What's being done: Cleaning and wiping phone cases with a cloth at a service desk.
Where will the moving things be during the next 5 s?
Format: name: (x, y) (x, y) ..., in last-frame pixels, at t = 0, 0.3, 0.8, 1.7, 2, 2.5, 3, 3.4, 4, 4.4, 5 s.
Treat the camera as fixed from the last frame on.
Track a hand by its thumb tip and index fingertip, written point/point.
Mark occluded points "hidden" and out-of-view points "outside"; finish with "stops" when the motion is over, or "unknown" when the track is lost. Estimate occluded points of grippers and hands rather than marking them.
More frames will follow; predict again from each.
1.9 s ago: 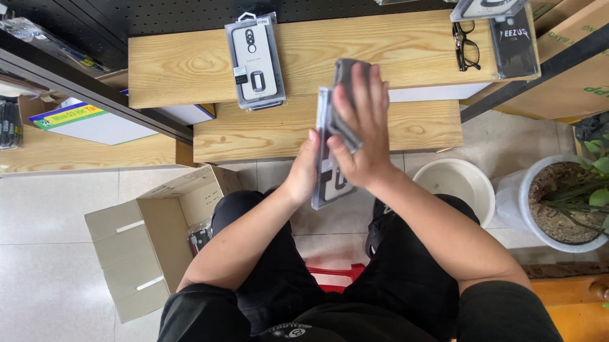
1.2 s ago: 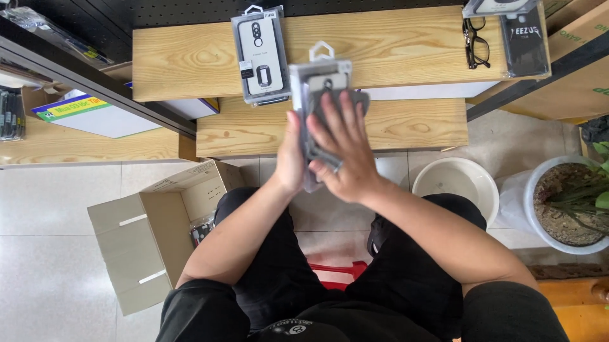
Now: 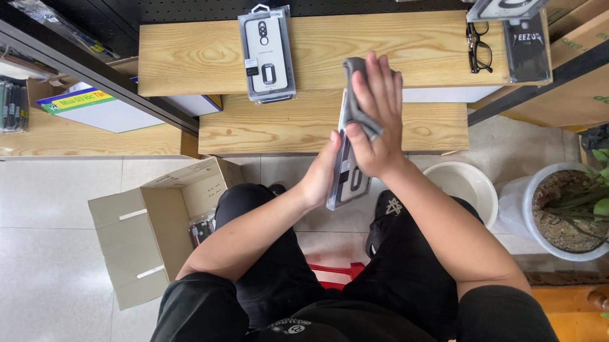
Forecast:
packaged clear phone case: (349, 150) (347, 146) (342, 137) (335, 122) (342, 141) (299, 104) (343, 149) (353, 145) (348, 145) (305, 108) (299, 102)
grey cleaning cloth: (362, 97) (374, 98) (360, 109) (381, 107) (348, 92) (317, 158) (355, 109) (382, 81) (353, 96) (310, 148) (309, 141)
left hand: (334, 131)/(371, 135) (335, 127)/(366, 118) (322, 108)/(359, 112) (307, 107)/(353, 112) (322, 120)/(362, 116) (259, 91)/(313, 77) (329, 126)/(363, 122) (331, 132)/(370, 135) (333, 121)/(363, 116) (264, 88)/(325, 88) (264, 85)/(314, 79)
right hand: (354, 125)/(360, 74) (356, 128)/(374, 76) (332, 141)/(336, 91) (384, 138)/(365, 85) (341, 120)/(345, 69) (298, 195)/(290, 154) (336, 138)/(340, 91) (379, 98)/(384, 56) (344, 134)/(345, 80) (297, 187)/(284, 147) (307, 161)/(299, 125)

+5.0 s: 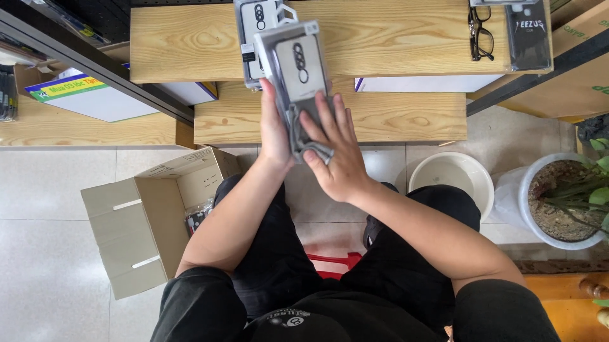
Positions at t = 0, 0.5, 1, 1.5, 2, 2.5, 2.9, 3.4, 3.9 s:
packaged clear phone case: (298, 89) (350, 134) (346, 116) (279, 77) (357, 126) (291, 85) (281, 77) (330, 104) (259, 74)
grey cleaning cloth: (308, 129) (382, 65) (401, 76) (337, 141) (408, 87) (348, 140) (362, 134) (381, 120) (340, 143)
left hand: (262, 70)/(313, 66) (328, 123)/(367, 131) (317, 97)/(339, 89) (248, 64)/(265, 57) (329, 109)/(333, 77) (253, 75)/(270, 59) (240, 70)/(253, 50) (296, 94)/(311, 70) (217, 79)/(231, 57)
right hand: (306, 150)/(298, 113) (382, 78)/(390, 37) (416, 85)/(393, 41) (337, 166)/(331, 125) (413, 110)/(412, 72) (342, 165)/(339, 120) (400, 122)/(340, 93) (377, 128)/(372, 79) (347, 149)/(331, 114)

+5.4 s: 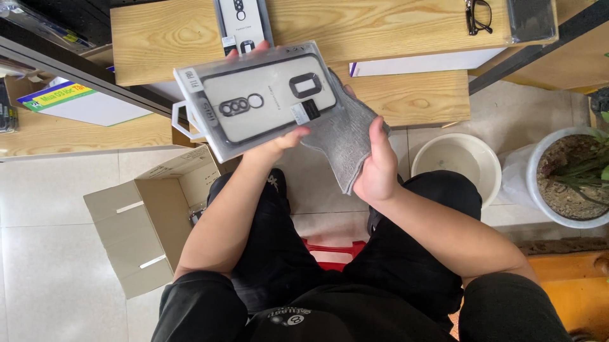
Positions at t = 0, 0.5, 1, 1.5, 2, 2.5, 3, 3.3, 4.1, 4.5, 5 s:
packaged clear phone case: (259, 99) (289, 115) (232, 86) (279, 96) (278, 100) (281, 101) (256, 103) (286, 116) (336, 124) (335, 116) (289, 80)
grey cleaning cloth: (343, 133) (364, 117) (341, 130) (357, 107) (360, 109) (363, 111) (355, 135) (372, 105) (349, 106) (384, 90) (309, 144)
left hand: (297, 133)/(239, 56) (316, 139)/(246, 69) (286, 97)/(207, 56) (255, 100)/(293, 69) (256, 112)/(297, 74) (291, 133)/(272, 70) (300, 122)/(262, 87) (292, 136)/(278, 73) (316, 132)/(357, 131) (329, 122)/(341, 93) (293, 93)/(269, 69)
right hand: (378, 117)/(344, 87) (385, 102)/(354, 70) (383, 117)/(344, 89) (359, 135)/(356, 82) (361, 133)/(360, 84) (380, 126)/(363, 75) (394, 135)/(350, 90) (402, 106)/(363, 72) (332, 143)/(338, 91) (417, 73)/(401, 45) (313, 169)/(307, 128)

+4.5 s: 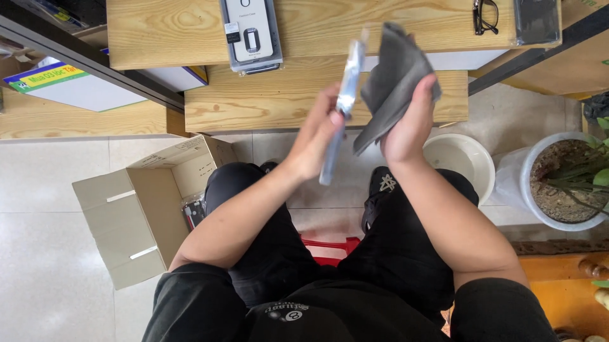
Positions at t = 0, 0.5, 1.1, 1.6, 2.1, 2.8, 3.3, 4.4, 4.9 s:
packaged clear phone case: (343, 110) (297, 71) (269, 60) (327, 93) (305, 79) (283, 54) (327, 101) (333, 134) (319, 129)
grey cleaning cloth: (394, 85) (318, 138) (305, 155) (358, 98) (324, 121) (311, 154) (353, 103) (382, 79) (321, 120)
left hand: (338, 116)/(350, 87) (302, 84)/(276, 59) (278, 68)/(241, 44) (340, 103)/(292, 65) (312, 84)/(270, 57) (285, 66)/(268, 56) (334, 103)/(295, 72) (309, 96)/(346, 98) (277, 82)/(335, 72)
right hand: (430, 70)/(414, 40) (320, 163)/(316, 121) (304, 182)/(302, 138) (357, 126)/(365, 73) (327, 155)/(322, 100) (312, 176)/(307, 131) (352, 126)/(358, 77) (398, 119)/(389, 64) (296, 169)/(289, 123)

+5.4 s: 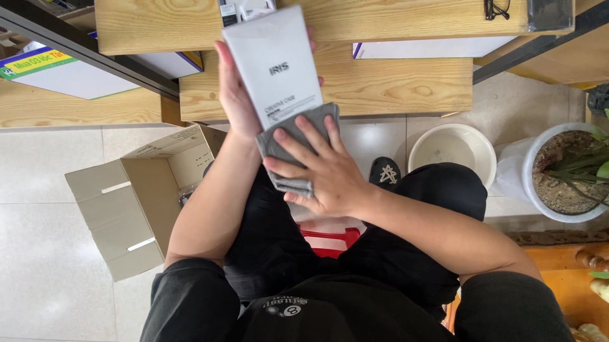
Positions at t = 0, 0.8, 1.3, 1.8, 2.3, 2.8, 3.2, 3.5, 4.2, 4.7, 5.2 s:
packaged clear phone case: (278, 81) (331, 139) (327, 139) (287, 87) (298, 87) (355, 104) (315, 89) (273, 69) (298, 92) (306, 103) (257, 74)
grey cleaning cloth: (297, 147) (353, 91) (342, 99) (302, 145) (378, 103) (369, 95) (340, 97) (337, 111) (301, 131) (308, 119) (295, 149)
left hand: (215, 47)/(285, 20) (305, 87)/(351, 61) (298, 81)/(342, 63) (232, 43)/(275, 22) (258, 67)/(265, 10) (358, 147)/(341, 55) (302, 110)/(305, 35) (210, 54)/(243, 9) (247, 52)/(288, 25) (259, 56)/(311, 50) (198, 38)/(264, 23)
right hand: (284, 199)/(265, 161) (318, 139)/(312, 85) (317, 152)/(302, 100) (289, 204)/(261, 170) (428, 100)/(399, 75) (363, 123)/(358, 56) (333, 113)/(332, 68) (336, 106)/(333, 72) (290, 185)/(276, 136) (296, 164)/(286, 116) (303, 192)/(274, 165)

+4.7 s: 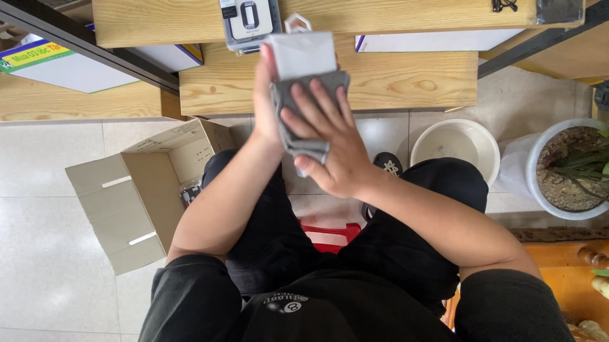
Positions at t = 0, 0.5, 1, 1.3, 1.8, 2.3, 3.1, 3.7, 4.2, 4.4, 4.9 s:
packaged clear phone case: (306, 97) (256, 68) (260, 69) (250, 68) (255, 62) (261, 64) (274, 70) (255, 69) (300, 99) (287, 99) (232, 71)
grey cleaning cloth: (308, 114) (295, 144) (296, 136) (318, 112) (363, 95) (347, 111) (360, 104) (353, 117) (374, 91) (367, 104) (341, 124)
left hand: (258, 48)/(312, 42) (196, 29)/(263, 14) (198, 38)/(263, 23) (191, 37)/(259, 25) (195, 42)/(236, 33) (218, 62)/(221, 38) (247, 76)/(211, 46) (271, 84)/(178, 48) (323, 130)/(196, 75) (340, 150)/(207, 96) (275, 108)/(152, 74)
right hand: (296, 159)/(286, 110) (303, 189)/(273, 160) (301, 174)/(280, 148) (323, 137)/(305, 101) (388, 98)/(367, 77) (363, 116)/(334, 87) (385, 89)/(336, 62) (400, 86)/(333, 56) (410, 73)/(354, 50) (394, 84)/(349, 59) (378, 101)/(330, 87)

